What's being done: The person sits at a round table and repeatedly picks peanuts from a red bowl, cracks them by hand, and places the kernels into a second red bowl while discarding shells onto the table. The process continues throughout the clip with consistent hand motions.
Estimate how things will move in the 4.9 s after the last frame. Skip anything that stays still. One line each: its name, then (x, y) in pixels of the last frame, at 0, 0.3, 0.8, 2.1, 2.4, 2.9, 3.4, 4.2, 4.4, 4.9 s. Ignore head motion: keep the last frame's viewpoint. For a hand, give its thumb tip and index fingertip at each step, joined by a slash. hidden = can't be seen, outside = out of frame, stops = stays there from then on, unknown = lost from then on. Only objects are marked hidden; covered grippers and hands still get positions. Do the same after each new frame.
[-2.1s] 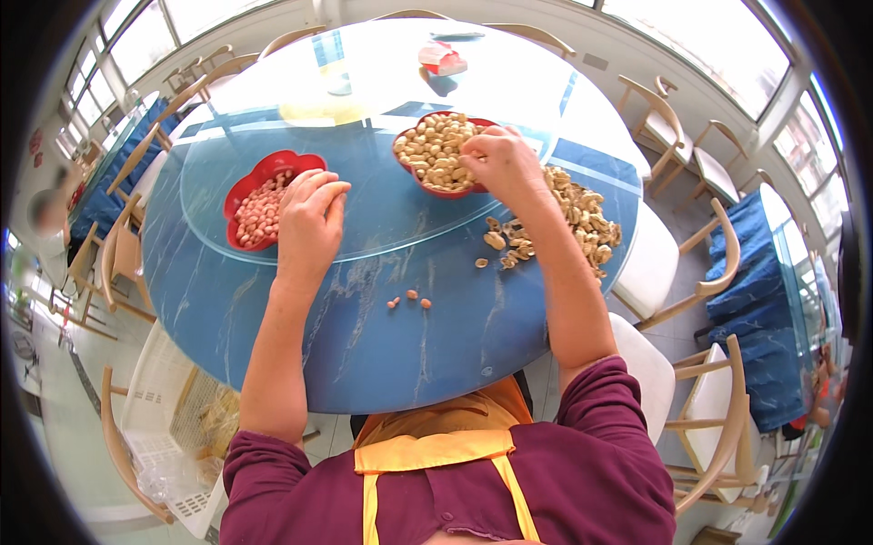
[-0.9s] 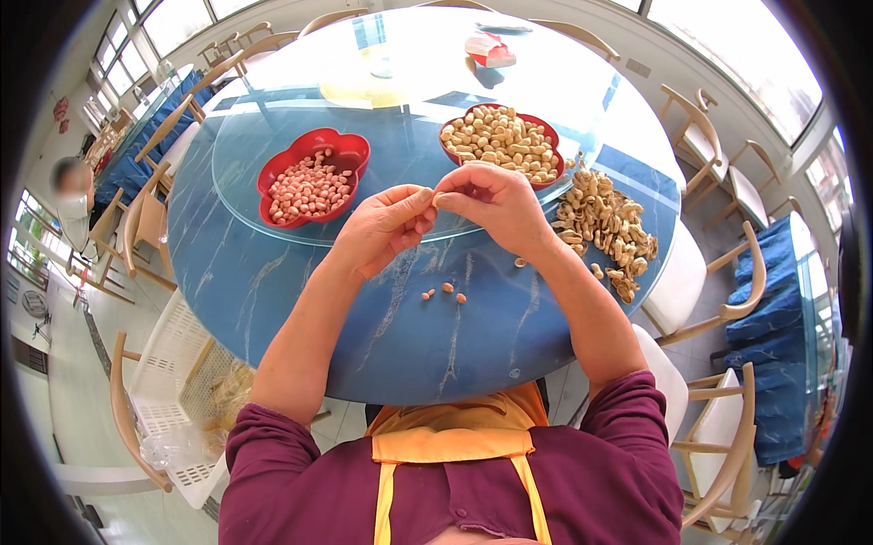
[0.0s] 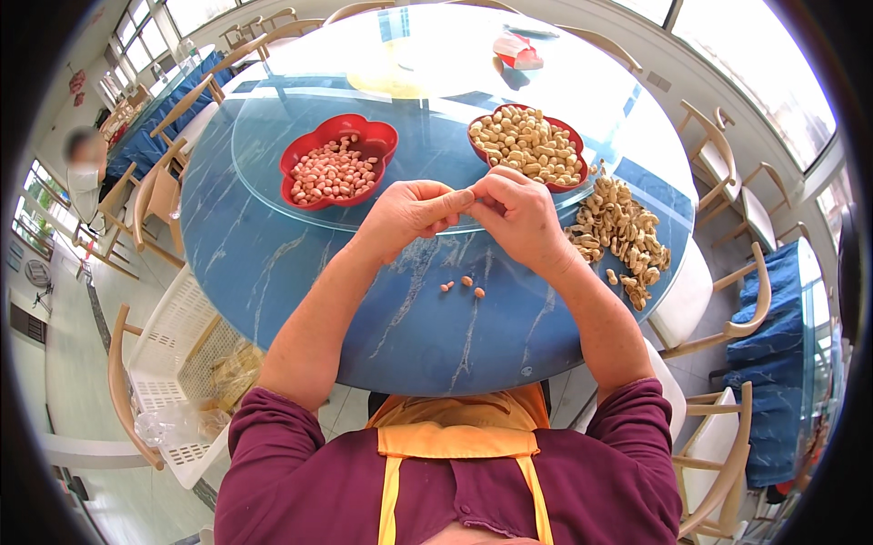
peanut in shell: hidden hidden hidden hidden (497, 172) (479, 188) (474, 192) (475, 186) (471, 188) (475, 193)
left hand: (463, 190)/(464, 210) (454, 185)/(462, 205) (454, 186)/(464, 206) (412, 161)/(411, 158) (464, 187)/(472, 191) (462, 189)/(480, 202) (468, 186)/(474, 215) (456, 179)/(472, 200) (454, 180)/(469, 193) (459, 187)/(475, 196)
right hand: (469, 204)/(475, 197) (471, 200)/(472, 192) (469, 206)/(474, 196) (540, 129)/(542, 123) (504, 164)/(501, 156) (480, 194)/(477, 180) stops

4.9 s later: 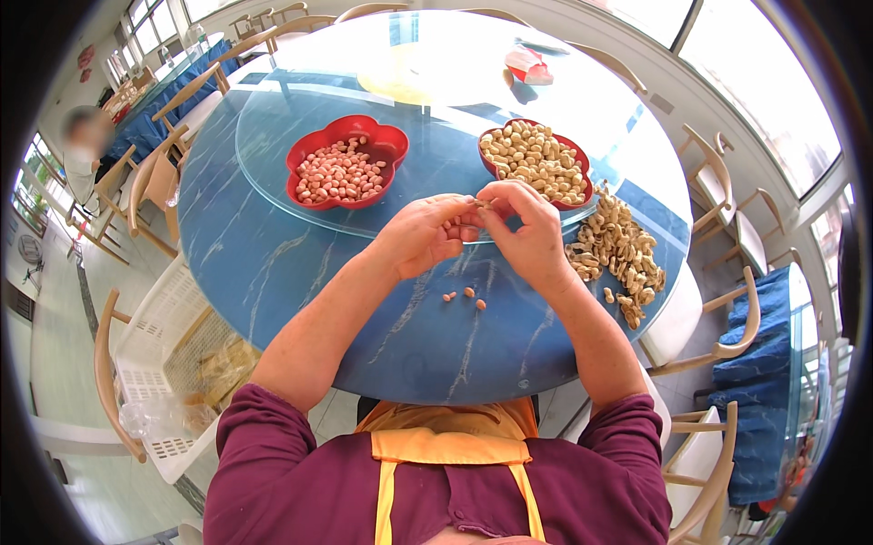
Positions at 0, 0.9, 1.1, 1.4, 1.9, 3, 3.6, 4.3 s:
peanut in shell: hidden hidden hidden (533, 165) (484, 203) (479, 209) (474, 209) (472, 204)
left hand: (466, 199)/(481, 209) (386, 157)/(392, 152) (406, 166)/(411, 161) (462, 199)/(468, 197) (474, 199)/(482, 211) (469, 197)/(479, 231) (466, 203)/(480, 230) (457, 193)/(477, 208)
right hand: (485, 211)/(484, 196) (578, 174)/(585, 173) (573, 173)/(576, 170) (543, 169)/(535, 164) (490, 208)/(485, 193) (476, 221)/(480, 210) (481, 219)/(478, 205) (484, 216)/(482, 201)

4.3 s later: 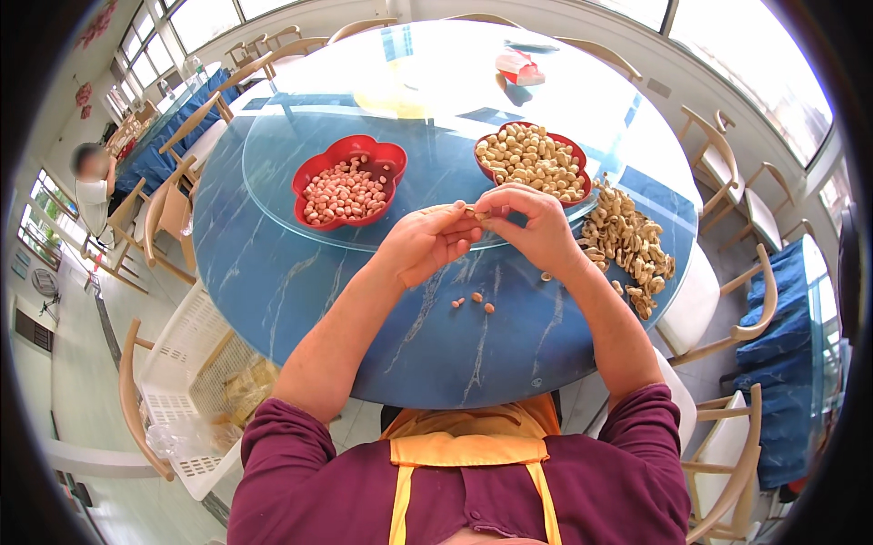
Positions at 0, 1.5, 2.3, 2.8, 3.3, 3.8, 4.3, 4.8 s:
left hand: (458, 201)/(479, 214) (374, 175)/(387, 167) (391, 180)/(404, 174) (390, 182)/(405, 175) (422, 193)/(433, 188) (472, 204)/(489, 215) (461, 194)/(479, 213) (466, 196)/(470, 229)
right hand: (486, 221)/(481, 207) (602, 171)/(591, 152) (621, 445)/(633, 501) (630, 272)/(615, 273) (559, 157)/(561, 153) (482, 192)/(487, 179) (476, 219)/(476, 198) (470, 222)/(472, 206)

